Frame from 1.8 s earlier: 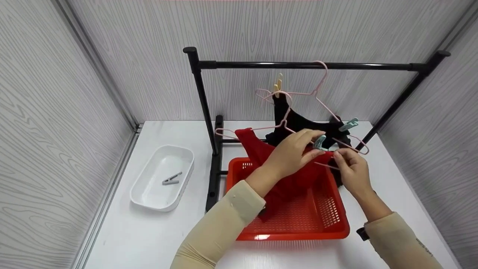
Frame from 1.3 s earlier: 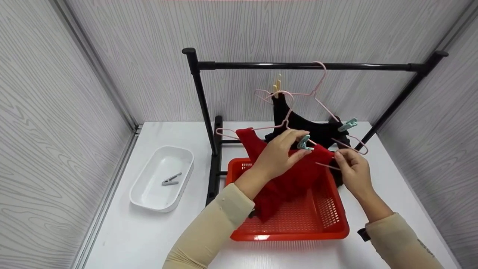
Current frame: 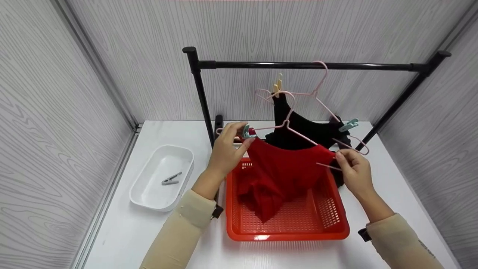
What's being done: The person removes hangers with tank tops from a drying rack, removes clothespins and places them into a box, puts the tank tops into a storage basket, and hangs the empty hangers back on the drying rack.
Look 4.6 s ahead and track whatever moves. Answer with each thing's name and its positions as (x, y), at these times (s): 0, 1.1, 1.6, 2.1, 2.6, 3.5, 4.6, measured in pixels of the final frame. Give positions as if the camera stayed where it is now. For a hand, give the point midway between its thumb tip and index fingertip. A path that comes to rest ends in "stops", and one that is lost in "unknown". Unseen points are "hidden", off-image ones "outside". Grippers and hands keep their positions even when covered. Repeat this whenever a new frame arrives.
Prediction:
teal clothespin: (248, 133) (190, 139) (178, 149) (173, 157) (170, 165) (174, 176) (173, 178)
left hand: (248, 128) (189, 132) (177, 142) (172, 150) (169, 160) (168, 173) (158, 179)

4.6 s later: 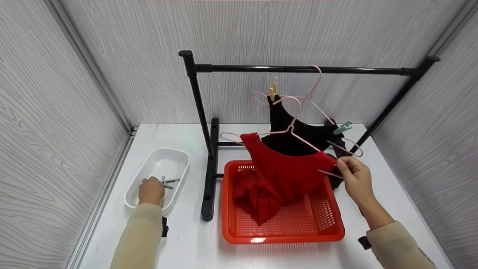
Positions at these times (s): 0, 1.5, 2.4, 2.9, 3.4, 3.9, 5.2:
teal clothespin: (169, 181) hidden (156, 189) stops
left hand: (154, 182) (175, 143) (204, 127) (225, 130) (238, 135) (243, 135) (237, 138)

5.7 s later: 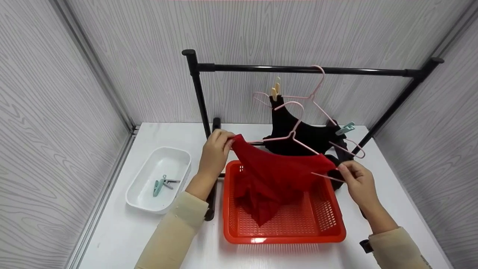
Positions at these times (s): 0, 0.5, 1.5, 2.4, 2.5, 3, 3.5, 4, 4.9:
left hand: (231, 134) (223, 133) (215, 139) (221, 148) (222, 149) (229, 156) (238, 164) (248, 175) (250, 181)

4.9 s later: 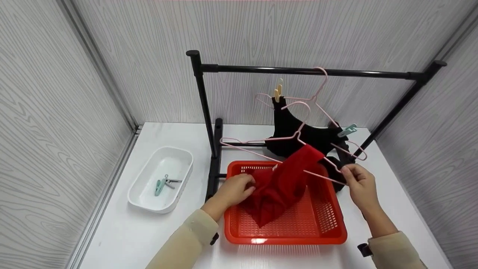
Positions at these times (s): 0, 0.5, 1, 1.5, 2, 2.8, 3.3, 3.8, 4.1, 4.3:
left hand: (252, 182) (250, 174) (247, 166) (246, 156) (243, 144) (248, 140) stops

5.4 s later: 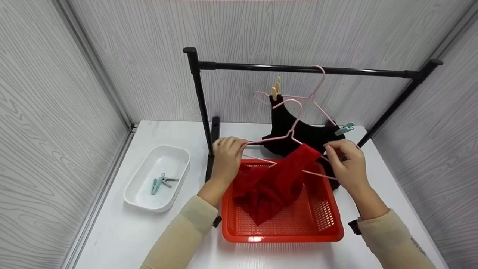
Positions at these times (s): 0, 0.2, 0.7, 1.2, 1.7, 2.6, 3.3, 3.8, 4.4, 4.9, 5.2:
red tank top: (273, 185) (274, 184) (273, 184) (273, 184) (276, 184) (283, 187) (285, 189) (285, 190) (285, 190) (284, 192) (281, 193)
pink wire hanger: (290, 139) (290, 139) (289, 139) (289, 139) (285, 137) (278, 138) (271, 135) (269, 134) (265, 133) (261, 131) (262, 131)
left hand: (245, 140) (245, 140) (244, 141) (245, 141) (242, 142) (235, 142) (229, 140) (226, 138) (224, 138) stops
right hand: (323, 144) (315, 142) (303, 147) (307, 146) (312, 144) (335, 144) (343, 146) (346, 148) (348, 151) (334, 156) (328, 159)

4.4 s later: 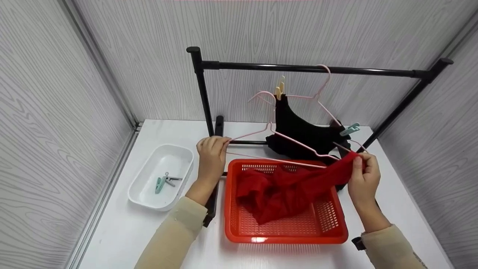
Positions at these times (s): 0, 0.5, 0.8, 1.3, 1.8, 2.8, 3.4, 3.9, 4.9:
red tank top: (288, 191) (287, 193) (284, 194) (278, 195) stops
right hand: (353, 153) (339, 157) (332, 160) (309, 168) (296, 176) (278, 195) (278, 194) (286, 184) (311, 162)

